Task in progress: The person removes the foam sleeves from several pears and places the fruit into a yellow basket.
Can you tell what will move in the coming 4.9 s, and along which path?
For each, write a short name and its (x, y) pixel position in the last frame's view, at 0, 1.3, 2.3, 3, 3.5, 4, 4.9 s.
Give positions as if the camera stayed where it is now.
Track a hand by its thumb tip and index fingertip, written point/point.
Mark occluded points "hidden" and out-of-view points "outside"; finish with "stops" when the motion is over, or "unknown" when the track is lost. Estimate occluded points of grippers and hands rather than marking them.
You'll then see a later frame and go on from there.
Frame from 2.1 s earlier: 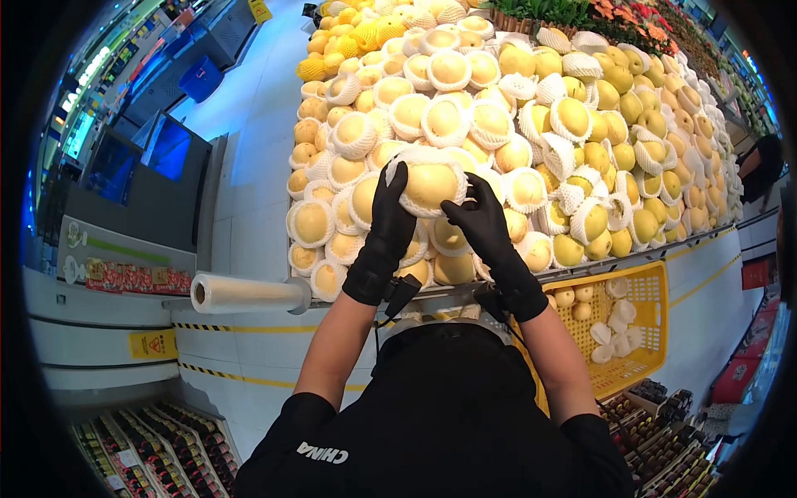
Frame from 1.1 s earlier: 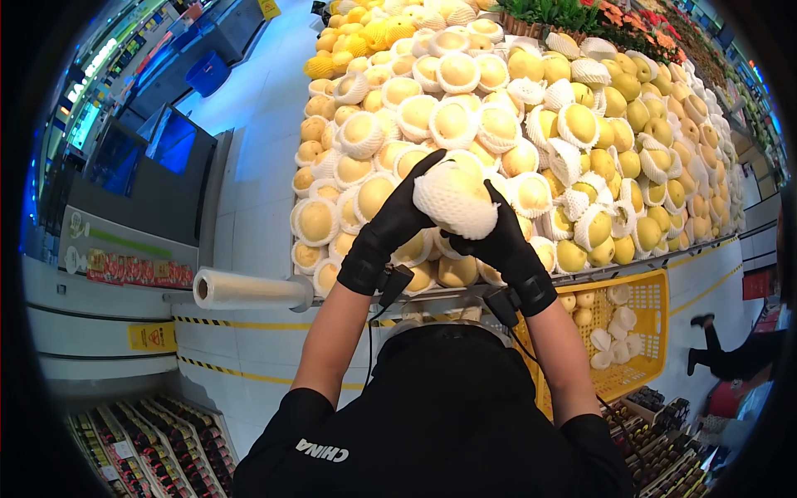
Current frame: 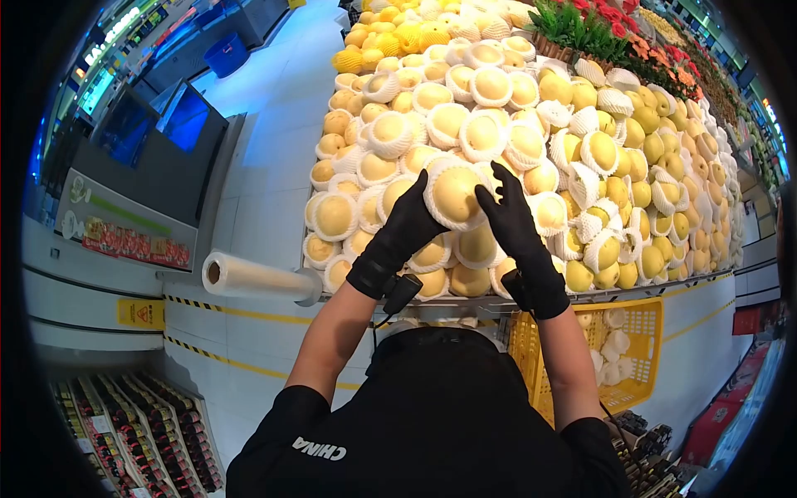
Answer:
yellow pear in white foam sleeve: (456, 193) (450, 129) (423, 122) (424, 131) (427, 130) (433, 131) (433, 133)
left hand: (462, 212)/(450, 174) (366, 171)/(359, 162) (399, 153)/(376, 113) (394, 144)/(371, 116) (373, 150)/(366, 139) (437, 134)/(424, 98) (430, 126)/(422, 97)
right hand: (478, 191)/(495, 167) (432, 145)/(480, 116) (405, 141)/(444, 105) (457, 108)/(462, 105) (495, 162)/(486, 164) (483, 196)/(476, 199) (475, 199)/(467, 204)

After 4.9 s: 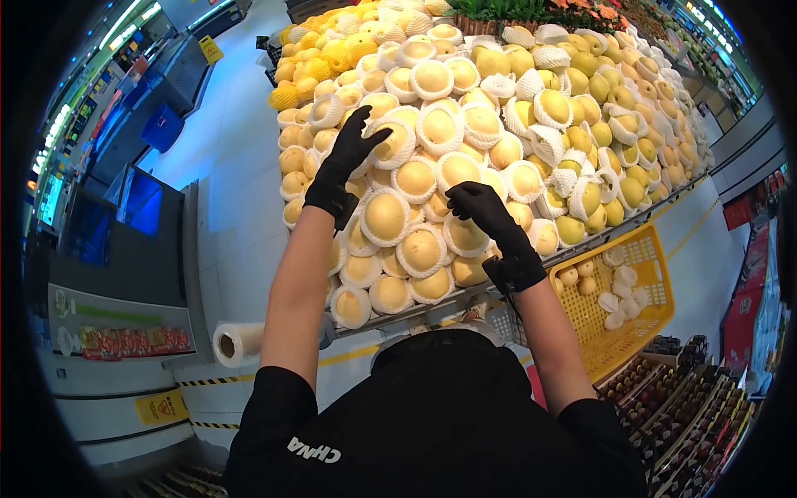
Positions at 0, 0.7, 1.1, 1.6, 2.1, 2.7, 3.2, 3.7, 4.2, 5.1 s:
left hand: (387, 135)/(371, 109) (339, 216)/(350, 219) (346, 242)/(348, 261) (372, 262)/(371, 278) (415, 270)/(416, 283) (515, 282)/(510, 300) (542, 292)/(537, 306) (568, 290)/(561, 302) (568, 293)/(567, 293) (577, 287)/(580, 287)
right hand: (454, 190)/(447, 197) (513, 220)/(517, 236) (513, 240)/(515, 254) (525, 268)/(526, 280) (547, 287)/(551, 295) (600, 310)/(605, 322) (611, 319)/(608, 327) (608, 322)/(606, 324) (591, 300)/(591, 300) (578, 290)/(591, 288)

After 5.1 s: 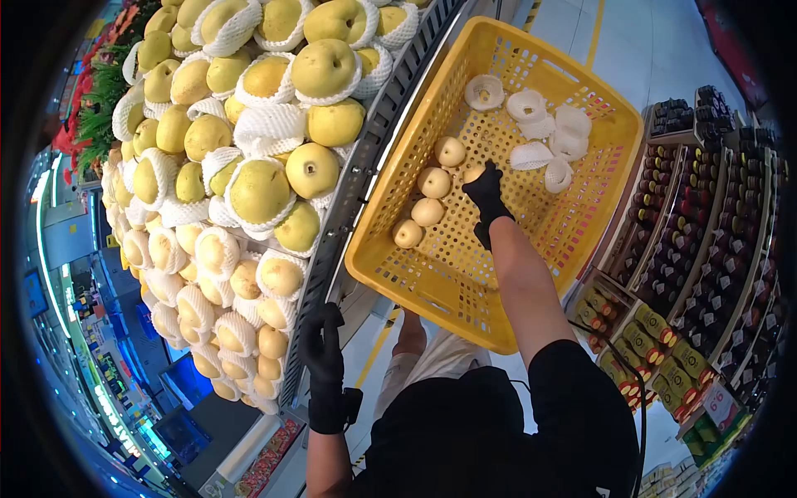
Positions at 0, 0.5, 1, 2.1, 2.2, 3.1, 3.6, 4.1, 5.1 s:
yellow pear: (474, 177) (486, 181) (471, 243) (367, 305) (356, 310) (262, 383) (236, 411) (229, 417) (188, 398)
white foam net sleeve: (526, 106) (526, 106) (526, 106) (526, 106) (520, 109) (326, 253) (230, 345) (198, 362) hidden
left hand: (334, 321)/(336, 318) (376, 293)/(377, 282) (473, 281)/(448, 225) (400, 321)/(355, 282) (390, 327)/(343, 289) (283, 397)/(246, 372) (248, 422)/(224, 403) (234, 424)/(221, 409) (212, 416)/(173, 396)
right hand: (464, 186)/(486, 164) (473, 191)/(493, 168) (451, 273)/(456, 236) (511, 127)/(523, 108) (508, 130)/(518, 115) (359, 272)/(351, 262) (255, 357)/(245, 347) (217, 369)/(206, 355) (187, 408)/(177, 388)

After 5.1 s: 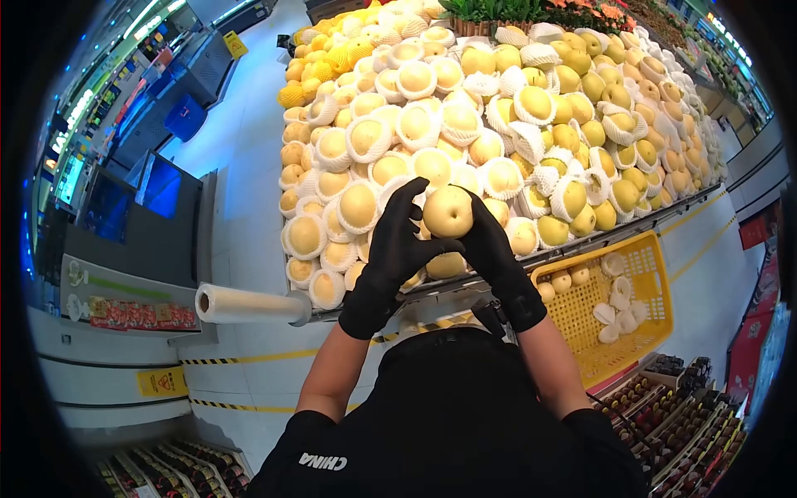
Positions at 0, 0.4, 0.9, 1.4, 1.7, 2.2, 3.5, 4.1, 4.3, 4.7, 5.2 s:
yellow pear: (448, 212) (435, 211) (428, 210) (424, 215) (430, 218) (417, 216) (410, 216) (468, 200) (461, 199) (444, 205) (438, 200)
white foam net sleeve: hidden hidden hidden hidden hidden hidden (398, 197) (398, 197) (398, 197) (404, 188) (414, 182)
left hand: (455, 250)/(424, 187) (418, 204)/(430, 203) (423, 238)/(410, 183) (419, 221)/(408, 193) (427, 235)/(409, 189) (402, 233)/(393, 198) (398, 213)/(416, 219) (376, 219)/(375, 209) (391, 211)/(387, 197) (396, 210)/(391, 183) (415, 213)/(396, 170)
right hand: (452, 215)/(448, 193) (433, 238)/(453, 176) (428, 242)/(442, 181) (424, 249)/(435, 186) (420, 248)/(439, 192) (415, 251)/(431, 192) (408, 247)/(416, 187) (470, 208)/(466, 194) (466, 207)/(462, 192) (432, 228)/(454, 183) (424, 220)/(456, 170)

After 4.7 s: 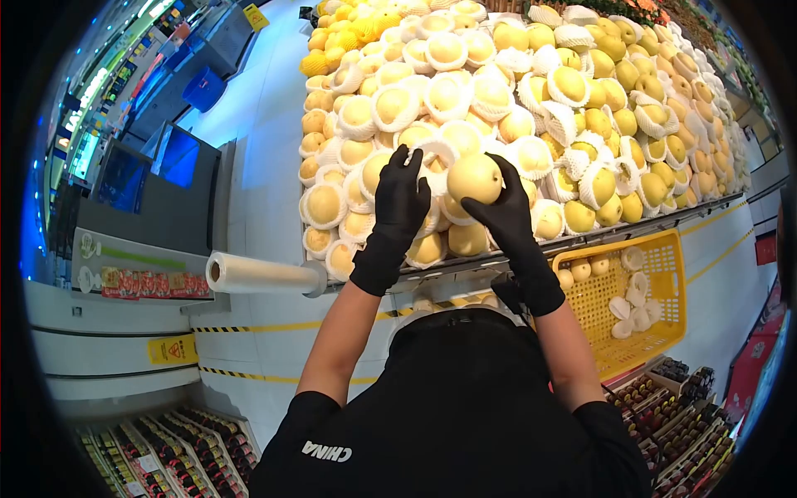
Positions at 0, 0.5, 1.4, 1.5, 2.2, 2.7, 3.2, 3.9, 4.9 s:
yellow pear: (474, 179) (468, 173) (438, 169) (436, 173) (446, 175) (452, 179) (458, 182) (425, 171) (444, 172)
white foam net sleeve: (433, 158) (446, 151) (441, 175) (440, 177) (448, 172) (458, 176) (458, 176) (435, 173) (451, 172)
left hand: (422, 182)/(419, 153) (443, 185)/(425, 139) (421, 170)/(434, 154) (420, 173)/(431, 157) (462, 198)/(421, 142) (457, 195)/(424, 145) (459, 199)/(423, 146) (410, 163)/(430, 162) (429, 178)/(435, 160)
right hand: (461, 202)/(486, 157) (453, 193)/(489, 143) (469, 173)/(480, 166) (466, 172)/(476, 171) (480, 176)/(477, 179) (467, 183)/(456, 167) (461, 183)/(462, 168) (465, 172)/(460, 160) (444, 211)/(472, 143)

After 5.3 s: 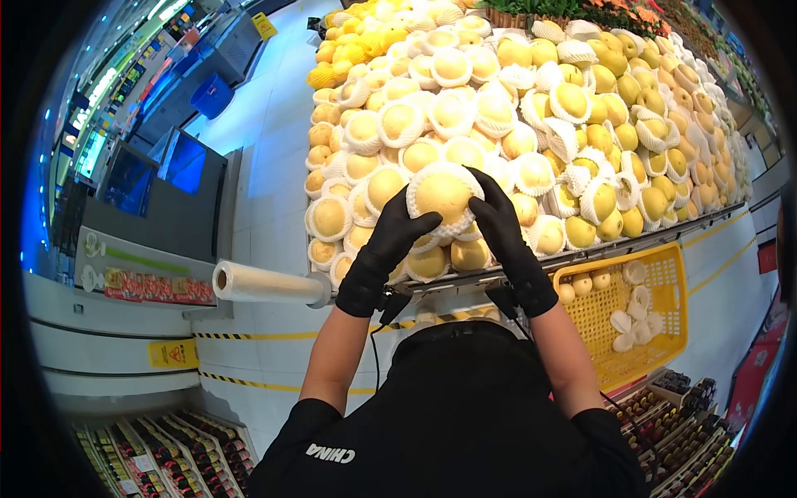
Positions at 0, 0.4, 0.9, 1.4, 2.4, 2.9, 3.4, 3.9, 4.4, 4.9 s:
yellow pear: (443, 197) (430, 196) (409, 201) (361, 205) (323, 166) (326, 171) (334, 171) (330, 174) (327, 173) (321, 170)
white foam net sleeve: (443, 199) (433, 199) (405, 200) (358, 204) (324, 167) (329, 173) (336, 171) (331, 173) (328, 173) (322, 169)
left hand: (439, 215)/(436, 185) (404, 197)/(434, 189) (377, 198)/(390, 182) (349, 209)/(358, 189) (325, 155)/(328, 152) (336, 165)/(316, 164) (347, 185)/(324, 155) (348, 186)/(319, 167) (345, 184)/(322, 162) (338, 183)/(307, 167)
right hand: (469, 200)/(465, 170) (448, 238)/(455, 165) (395, 233)/(417, 162) (347, 237)/(365, 177) (386, 179)/(388, 148) (399, 170)/(403, 145) (408, 170)/(412, 147) (410, 173)/(413, 153) (398, 180)/(399, 161) (403, 179)/(404, 162)

